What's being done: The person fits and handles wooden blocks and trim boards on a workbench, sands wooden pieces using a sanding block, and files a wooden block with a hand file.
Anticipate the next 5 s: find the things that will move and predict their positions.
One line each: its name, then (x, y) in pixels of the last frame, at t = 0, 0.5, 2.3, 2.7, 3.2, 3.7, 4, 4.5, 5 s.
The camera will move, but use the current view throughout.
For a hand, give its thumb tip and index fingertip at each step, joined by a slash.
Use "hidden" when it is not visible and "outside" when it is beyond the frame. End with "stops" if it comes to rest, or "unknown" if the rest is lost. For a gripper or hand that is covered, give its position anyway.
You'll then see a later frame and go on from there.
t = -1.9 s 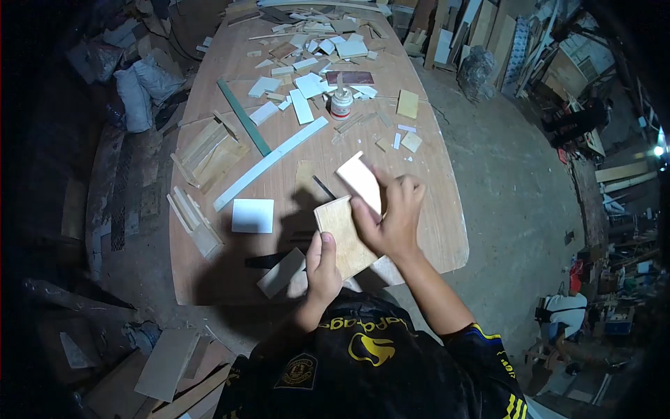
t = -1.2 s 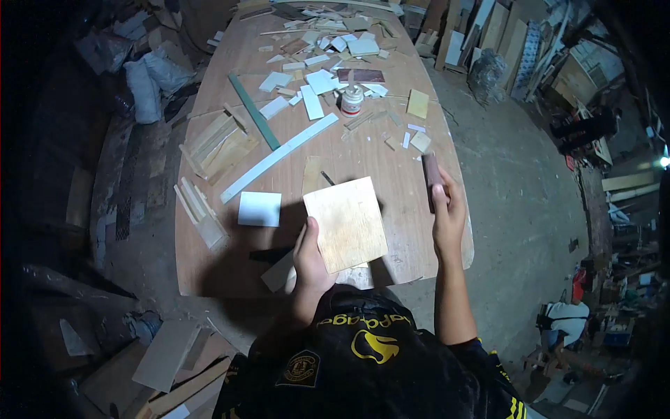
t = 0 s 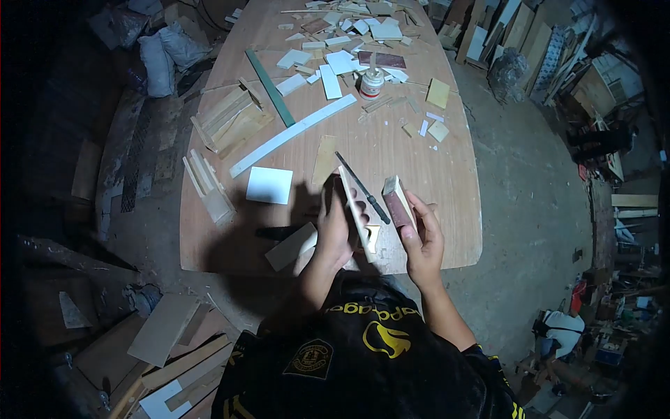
square plywood piece: (356, 214) (369, 216) (400, 273) (401, 274) (402, 274) (377, 264) (381, 260) (375, 267) (384, 258)
sanding block: (399, 206) (406, 224) (409, 239) (406, 233) (403, 226) (402, 229) (401, 220) hidden hidden
left hand: (328, 182)/(346, 174) (352, 185)/(354, 179) (372, 250)/(385, 236) (372, 266)/(390, 252) (380, 259)/(405, 251) (364, 252)/(382, 238) (359, 249)/(394, 232) (364, 248)/(369, 244) (386, 238)/(377, 231)
right hand: (401, 226)/(410, 195) (400, 256)/(412, 214) (426, 263)/(400, 253) (407, 288)/(394, 272) (412, 238)/(402, 216) (414, 224)/(405, 233) (413, 218)/(400, 222) (407, 229)/(395, 229) (411, 228)/(402, 230)

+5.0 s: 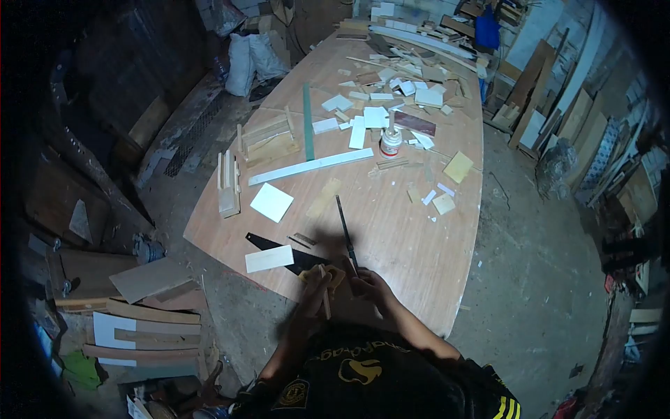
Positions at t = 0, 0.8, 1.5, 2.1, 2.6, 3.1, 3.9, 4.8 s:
square plywood piece: (326, 295) (327, 298) (328, 300) (319, 298) (306, 294) (356, 276) (356, 263) (356, 263)
sanding block: hidden hidden hidden (381, 270) (379, 257) stops
left hand: (329, 276)/(328, 270) (326, 277)/(330, 272) (329, 279)/(332, 276) (318, 275)/(325, 278) (309, 280)/(319, 283) (289, 250)/(296, 256) (271, 263)/(269, 242) (303, 237)/(303, 223)
right hand: (354, 276)/(349, 277) (353, 282)/(351, 290) (359, 284)/(354, 290) (378, 276)/(392, 269) (321, 292)/(324, 266) (364, 282)/(364, 280) (355, 278)/(359, 275) (365, 289)/(383, 286)

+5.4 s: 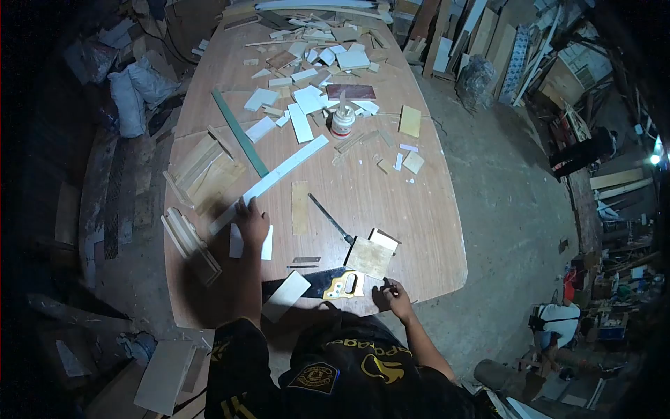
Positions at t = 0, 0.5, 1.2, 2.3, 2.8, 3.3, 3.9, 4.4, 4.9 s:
long white trim board: (268, 181) (276, 183) (311, 179) (444, 289) (493, 323) (501, 334) (522, 268) (533, 245) (547, 215)
left hand: (264, 214)/(253, 198) (253, 208)/(249, 201) (277, 211)/(270, 194) (429, 301)/(424, 296) (491, 304)/(500, 302) (507, 293)/(512, 295) (497, 239)/(509, 235) (527, 210)/(526, 214) (545, 198)/(541, 197)
right hand: (384, 291)/(386, 280) (388, 289)/(389, 280) (378, 277)/(379, 267) (458, 324)/(461, 315) (493, 350)/(504, 331) (499, 349)/(511, 331) (527, 289)/(535, 267) (537, 261)/(538, 244) (553, 225)/(553, 211)

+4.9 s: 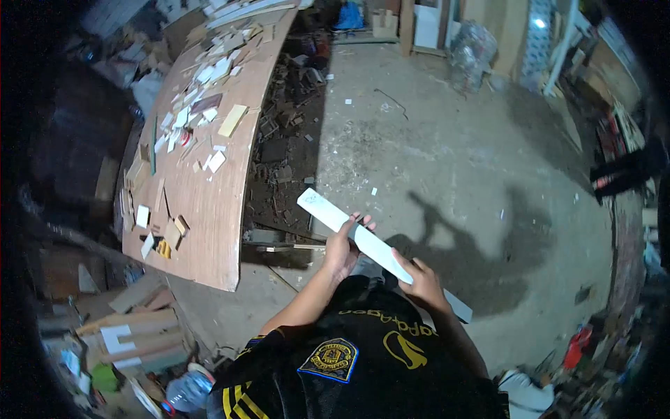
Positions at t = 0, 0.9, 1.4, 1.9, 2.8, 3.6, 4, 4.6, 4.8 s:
long white trim board: (382, 253) (350, 115) (343, 83) (355, 43) (318, 34) (320, 19) (295, 15) (203, 56) (185, 67)
left hand: (349, 215)/(360, 214) (313, 100)/(323, 102) (306, 78)/(314, 90) (317, 38)/(327, 49) (293, 28)/(302, 34) (307, 15)/(313, 21) (288, 10)/(290, 21) (203, 53)/(205, 58) (188, 62)/(188, 71)
right hand: (403, 280)/(396, 251) (374, 129)/(355, 106) (367, 87)/(343, 72) (370, 49)/(351, 35) (337, 37)/(331, 36) (334, 21)/(329, 18) (313, 14)/(299, 11) (239, 46)/(224, 45) (231, 58)/(218, 65)

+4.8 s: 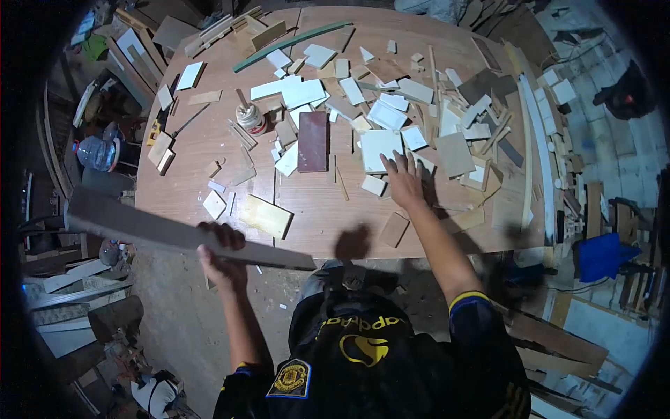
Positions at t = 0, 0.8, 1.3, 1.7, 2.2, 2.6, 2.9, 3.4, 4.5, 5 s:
long white trim board: (194, 239) (202, 204) (229, 174) (228, 202) (233, 283) (216, 320) (192, 339) (169, 347) (158, 235) (156, 207)
square board with yellow and white faces: (382, 150) (383, 147) (376, 183) (374, 210) (370, 274) (312, 294) (226, 307) (176, 309) (200, 224) (159, 246)
left hand: (200, 247)/(210, 226) (204, 209)/(220, 205) (236, 185)/(244, 181) (238, 228)/(235, 216) (250, 324)/(239, 313) (228, 355)/(218, 346) (194, 365)/(190, 357) (165, 365)/(165, 361) (154, 237)/(149, 228) (145, 213)/(142, 202)
right hand: (398, 180)/(383, 156) (412, 155)/(407, 148) (399, 214)/(393, 193) (397, 252)/(390, 221) (388, 316)/(378, 283) (336, 333)/(320, 302) (241, 343)/(229, 312) (181, 331)/(176, 311) (197, 254)/(200, 243) (150, 265)/(158, 250)

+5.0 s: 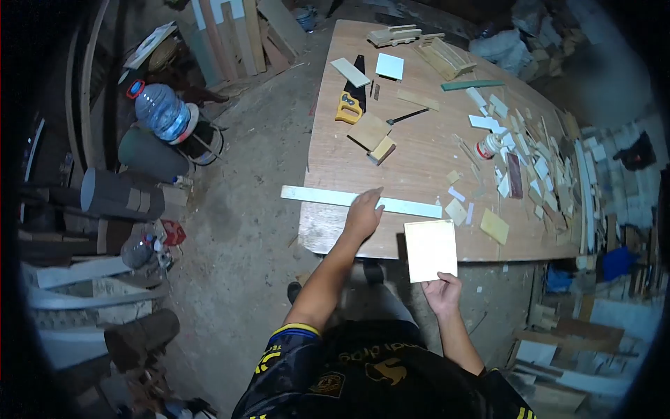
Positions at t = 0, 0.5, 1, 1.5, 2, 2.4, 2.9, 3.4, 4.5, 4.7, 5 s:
long white trim board: (361, 201) (360, 200) (360, 200) (360, 200) (359, 201) (382, 195) (442, 177) (447, 189) stops
square board with yellow and white faces: (431, 250) (284, 281) (276, 289) (230, 280) (192, 204) (198, 149) (243, 109) (284, 74) (341, 139) (339, 177) (344, 222)
metal hand file: (407, 115) (407, 115) (407, 115) (407, 115) (407, 115) (407, 115) (407, 115) (415, 112) (280, 257) (239, 252) (231, 284)
left hand: (382, 206)/(380, 190) (263, 273)/(274, 259) (257, 289)/(269, 273) (214, 282)/(221, 273) (179, 200)/(186, 199) (187, 138)/(194, 141) (238, 96)/(241, 101) (279, 62)/(279, 69) (347, 128)/(356, 127) (347, 169)/(358, 164) (354, 217)/(361, 211)
right hand: (442, 273)/(437, 255) (291, 311)/(296, 287) (298, 315)/(303, 307) (274, 288)/(280, 267) (294, 193)/(292, 175) (324, 175)/(325, 161) (410, 124)/(419, 113) (397, 115)/(410, 120) (280, 252)/(287, 256) (244, 257)/(242, 253) (231, 282)/(233, 281)

